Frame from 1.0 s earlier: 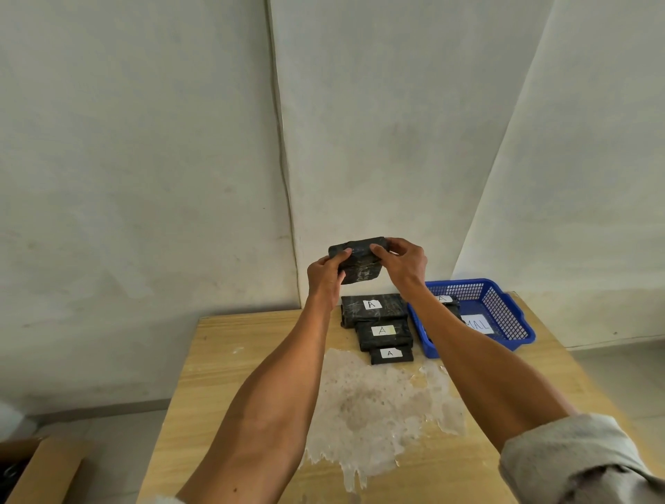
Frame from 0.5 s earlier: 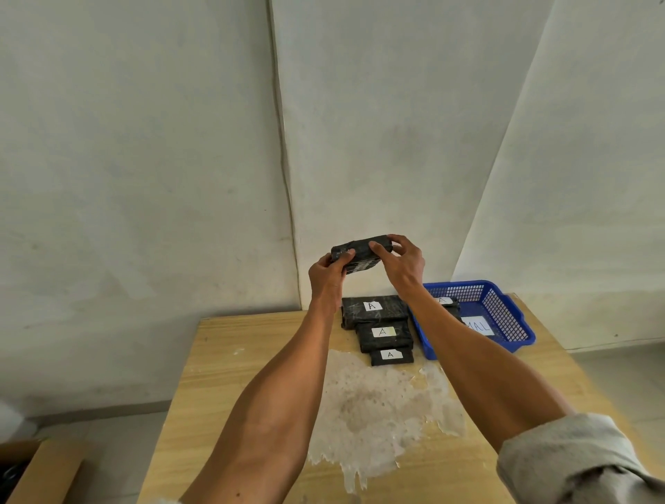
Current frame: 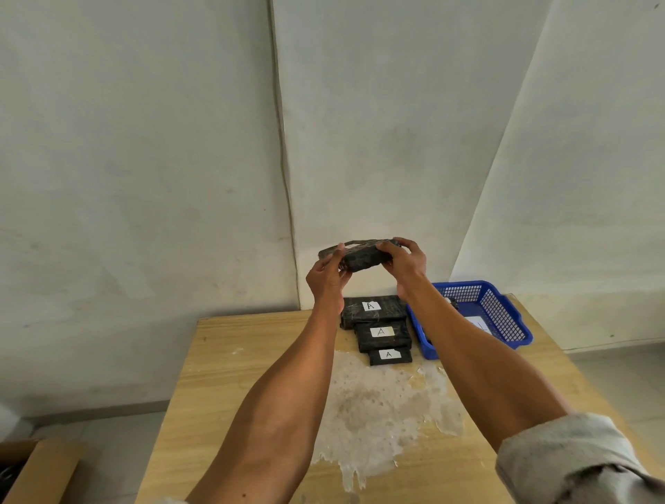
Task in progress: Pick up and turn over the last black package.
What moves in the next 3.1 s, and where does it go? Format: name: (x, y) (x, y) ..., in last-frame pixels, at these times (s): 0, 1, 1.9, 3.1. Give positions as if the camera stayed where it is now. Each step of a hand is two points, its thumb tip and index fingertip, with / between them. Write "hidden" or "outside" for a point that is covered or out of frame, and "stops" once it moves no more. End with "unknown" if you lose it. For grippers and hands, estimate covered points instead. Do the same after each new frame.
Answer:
large black package labeled A: (361, 255) (355, 258) (326, 302) (311, 317)
left hand: (348, 251)/(344, 258) (325, 266)/(305, 263) (298, 312)/(280, 307) (288, 332)/(276, 323)
right hand: (378, 246)/(391, 241) (395, 251)/(406, 247) (355, 325)/(371, 285) (340, 331)/(332, 322)

